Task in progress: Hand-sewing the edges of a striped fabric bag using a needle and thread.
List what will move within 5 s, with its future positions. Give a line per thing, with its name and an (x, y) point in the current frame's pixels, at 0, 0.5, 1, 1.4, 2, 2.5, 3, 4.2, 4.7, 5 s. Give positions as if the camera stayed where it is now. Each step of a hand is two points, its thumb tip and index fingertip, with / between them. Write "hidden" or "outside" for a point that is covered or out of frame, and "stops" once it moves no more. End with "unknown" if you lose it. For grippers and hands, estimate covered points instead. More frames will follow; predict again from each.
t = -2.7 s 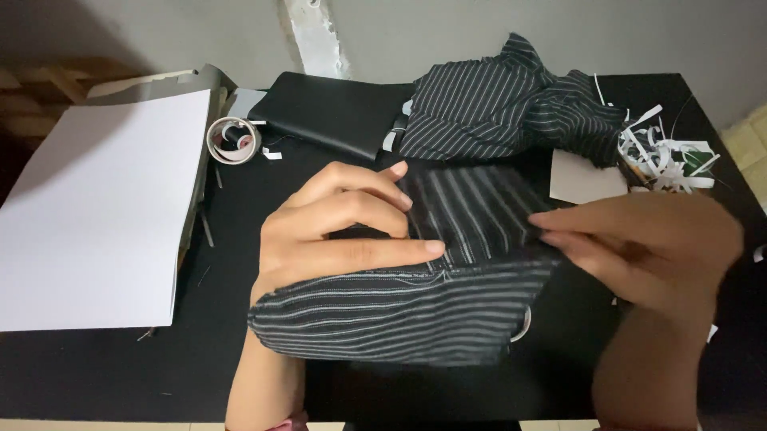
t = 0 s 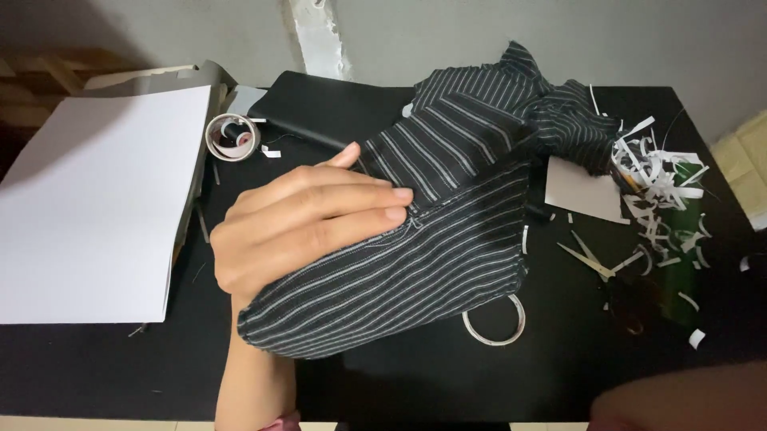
striped fabric bag: (413, 239) (456, 259) (455, 251) (458, 252) (463, 253) (466, 258) (472, 241) (448, 271) (342, 160) (337, 159)
sewing needle with black thread: hidden (487, 239) (469, 237) (470, 238) (474, 246) (480, 252) (480, 259) hidden hidden hidden
left hand: (383, 245)/(408, 214) (451, 254)/(464, 237) (436, 254)/(458, 229) (439, 257)/(463, 233) (455, 253)/(471, 241) (459, 261)/(472, 245) (462, 269)/(478, 254) (466, 251)/(483, 240) (278, 144)/(306, 114) (253, 168)/(298, 126)
right hand: outside/(751, 298) (509, 251)/(512, 248) (488, 260)/(486, 248) (488, 265)/(484, 253) (481, 273)/(490, 253) (476, 275)/(495, 262) (480, 276)/(493, 261) (528, 199)/(533, 212) unknown

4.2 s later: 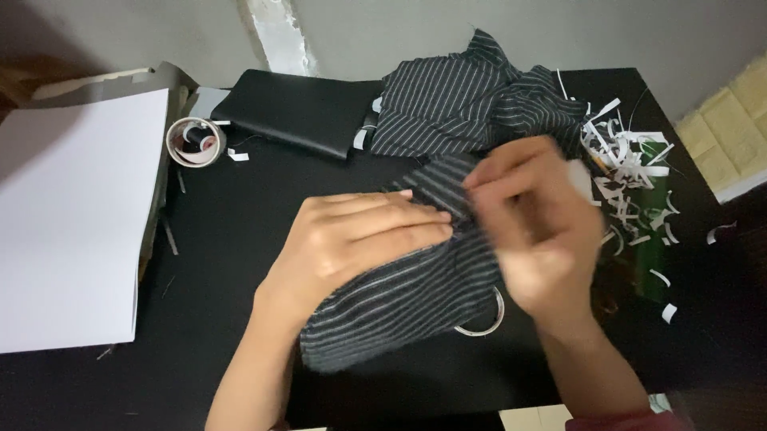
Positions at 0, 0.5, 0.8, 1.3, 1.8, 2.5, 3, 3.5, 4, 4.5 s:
striped fabric bag: (413, 266) (293, 158) (284, 158) (375, 209) (424, 237) (429, 236) (439, 243) (439, 232) (446, 227) (443, 202)
sewing needle with black thread: hidden hidden hidden (452, 268) (446, 226) (443, 226) (450, 244) (449, 234) (455, 231) (456, 221)
left hand: (431, 244)/(446, 233) (218, 146)/(251, 112) (187, 173)/(241, 125) (307, 233)/(345, 192) (414, 239)/(426, 221) (401, 247)/(428, 223) (418, 266)/(437, 242) (430, 251)/(441, 236) (438, 251)/(449, 235) (440, 247)/(448, 226)

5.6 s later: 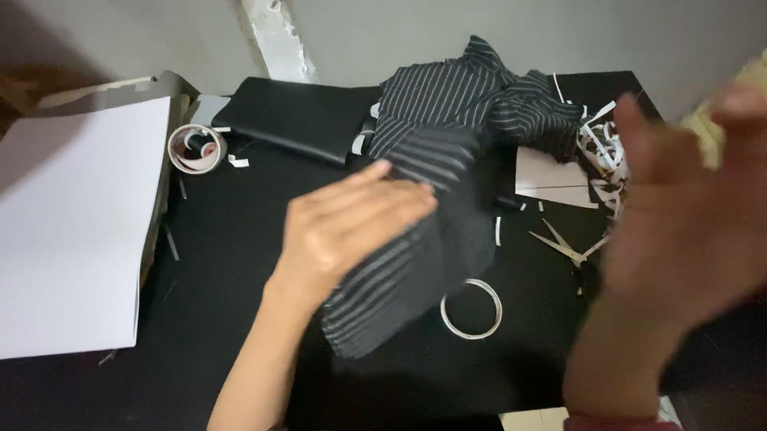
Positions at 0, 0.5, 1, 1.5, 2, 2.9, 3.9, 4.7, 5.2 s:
striped fabric bag: (413, 239) (331, 189) (385, 208) (411, 228) (415, 230) (420, 235) (437, 221) (395, 234) (307, 169)
left hand: (419, 214)/(424, 202) (226, 183)/(276, 137) (320, 216)/(361, 182) (373, 235)/(408, 211) (383, 239)/(414, 210) (391, 251)/(422, 222) (436, 238)/(451, 220) (383, 191)/(393, 179) (208, 164)/(250, 124)

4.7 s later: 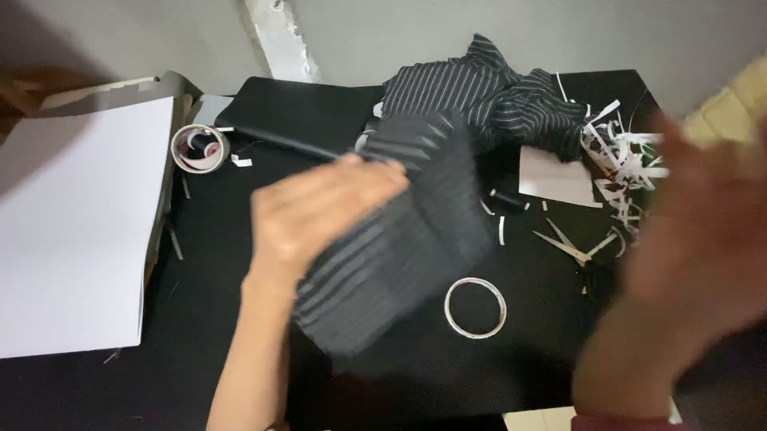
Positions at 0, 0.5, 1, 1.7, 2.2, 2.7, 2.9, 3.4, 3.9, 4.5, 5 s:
striped fabric bag: (395, 233) (307, 169) (353, 193) (421, 235) (422, 235) (429, 243) (433, 245) (438, 235) (437, 207) (436, 279) (309, 168)
left hand: (384, 191)/(394, 179) (208, 164)/(250, 124) (289, 194)/(328, 161) (408, 232)/(423, 214) (400, 242)/(425, 221) (418, 245)/(430, 230) (422, 247)/(431, 237) (439, 242)/(447, 236) (453, 244)/(458, 230) (441, 245)/(468, 237) (202, 164)/(226, 119)

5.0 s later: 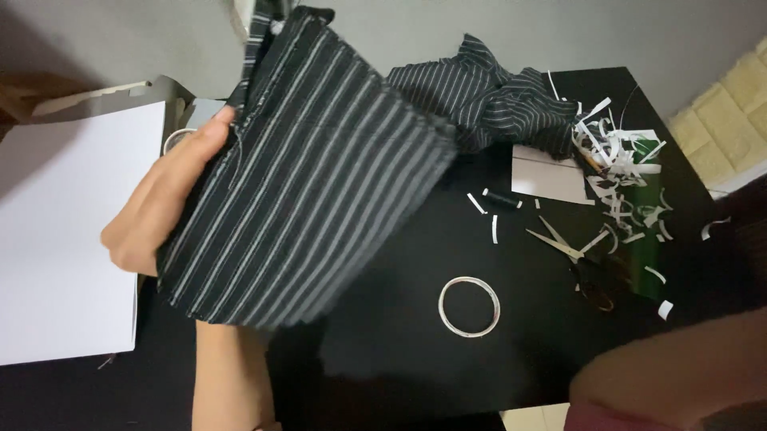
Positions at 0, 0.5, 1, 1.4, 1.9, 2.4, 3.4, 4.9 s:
striped fabric bag: (300, 174) (357, 211) (406, 238) (406, 238) (411, 240) (419, 242) (442, 215) (421, 241)
left hand: (191, 172)/(215, 126) (278, 186)/(308, 154) (392, 244)/(410, 224) (378, 251)/(412, 224) (397, 247)/(413, 222) (399, 253)/(420, 226) (441, 273)/(460, 253) (401, 238)/(420, 217)

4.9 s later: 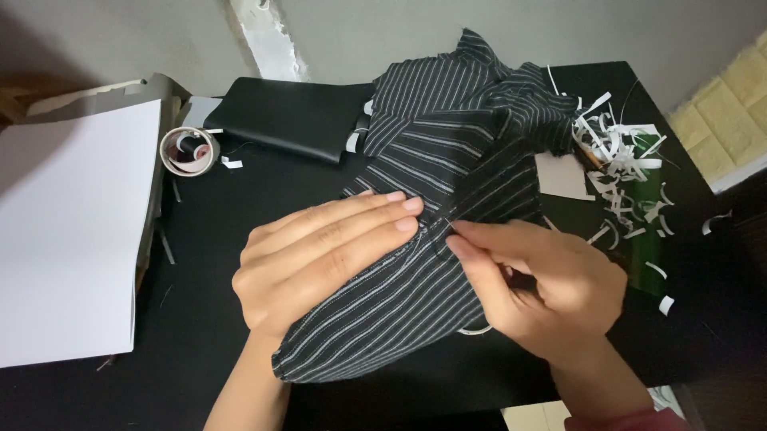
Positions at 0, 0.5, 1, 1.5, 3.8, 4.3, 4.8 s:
striped fabric bag: (419, 245) (419, 246) (426, 252) (437, 215) (347, 194) (367, 165) (403, 231)
left hand: (399, 243)/(418, 221) (411, 246)/(424, 226) (427, 249)/(432, 238) (440, 270)/(454, 248) (295, 184)/(307, 195) (366, 262)/(379, 252) (374, 233)/(392, 198)
right hand: (459, 233)/(465, 230) (458, 236)/(467, 234) (468, 232)/(469, 238) (463, 218)/(476, 231) unknown

